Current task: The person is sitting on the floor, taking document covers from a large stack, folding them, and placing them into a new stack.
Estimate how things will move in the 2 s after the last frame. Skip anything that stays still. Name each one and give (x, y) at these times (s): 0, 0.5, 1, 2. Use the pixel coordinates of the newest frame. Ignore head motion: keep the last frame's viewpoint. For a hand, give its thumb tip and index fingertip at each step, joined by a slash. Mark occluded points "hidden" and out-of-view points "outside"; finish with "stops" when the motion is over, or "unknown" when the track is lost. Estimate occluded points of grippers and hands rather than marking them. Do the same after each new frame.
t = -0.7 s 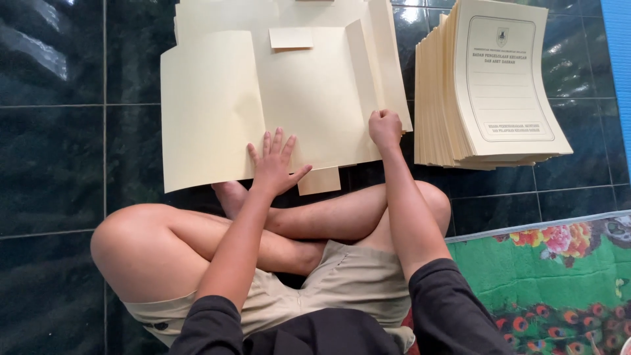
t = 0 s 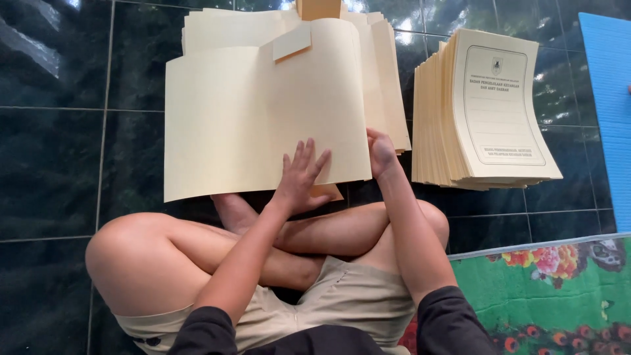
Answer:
left hand: (333, 198)/(329, 150) (323, 179)/(317, 160) (320, 179)/(319, 158) (320, 178)/(316, 163)
right hand: (363, 128)/(351, 130) (355, 134)/(369, 123) (311, 125)/(319, 103) (278, 78)/(280, 59)

